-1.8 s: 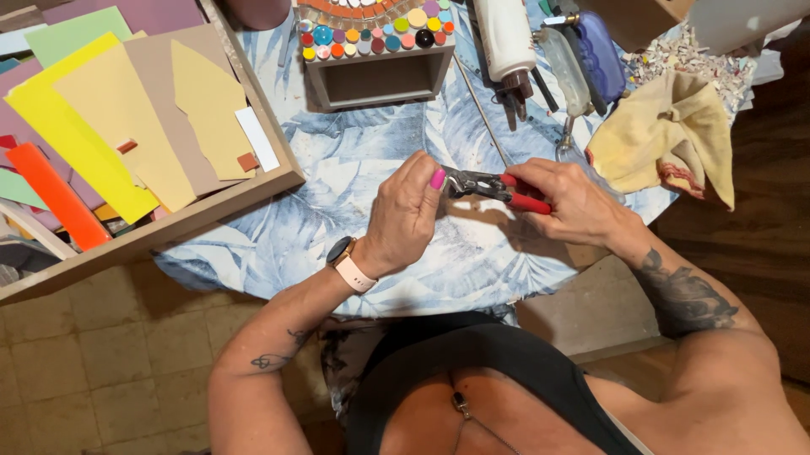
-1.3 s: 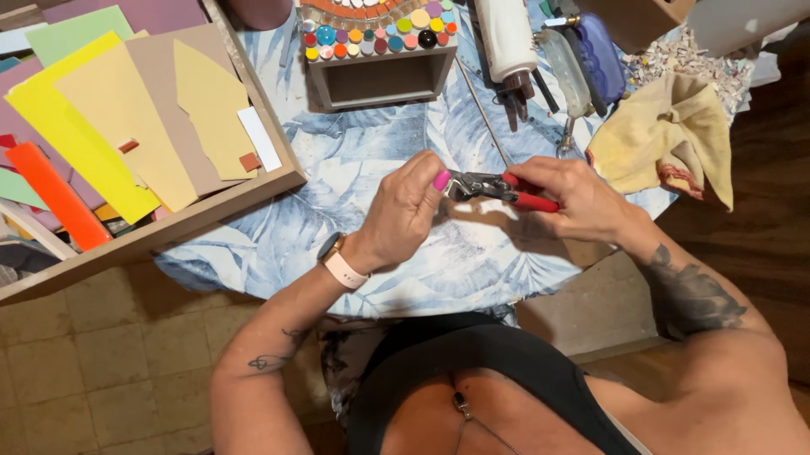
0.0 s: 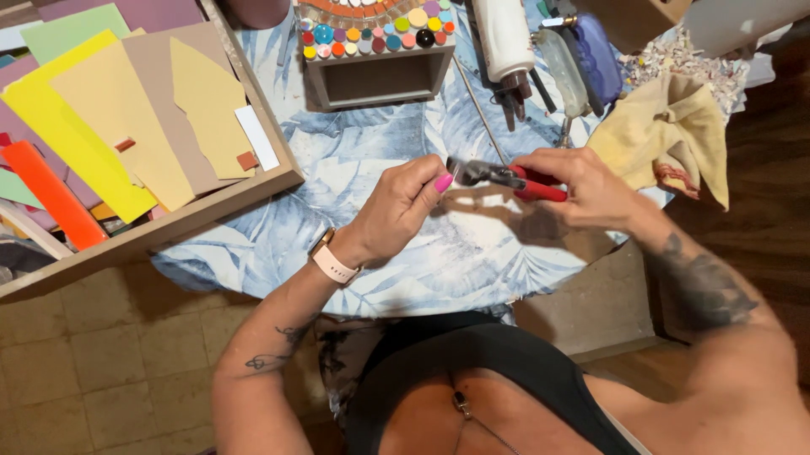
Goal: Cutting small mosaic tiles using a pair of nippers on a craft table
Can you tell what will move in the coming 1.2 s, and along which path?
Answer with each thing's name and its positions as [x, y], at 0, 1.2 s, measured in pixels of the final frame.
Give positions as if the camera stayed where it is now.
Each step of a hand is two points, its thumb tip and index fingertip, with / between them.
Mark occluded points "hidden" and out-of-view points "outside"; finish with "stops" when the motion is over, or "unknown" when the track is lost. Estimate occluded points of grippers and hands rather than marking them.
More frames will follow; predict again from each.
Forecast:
red-handled tile nippers: [506, 178] [525, 147]
right hand: [525, 202]/[511, 174] [455, 191]/[470, 163]

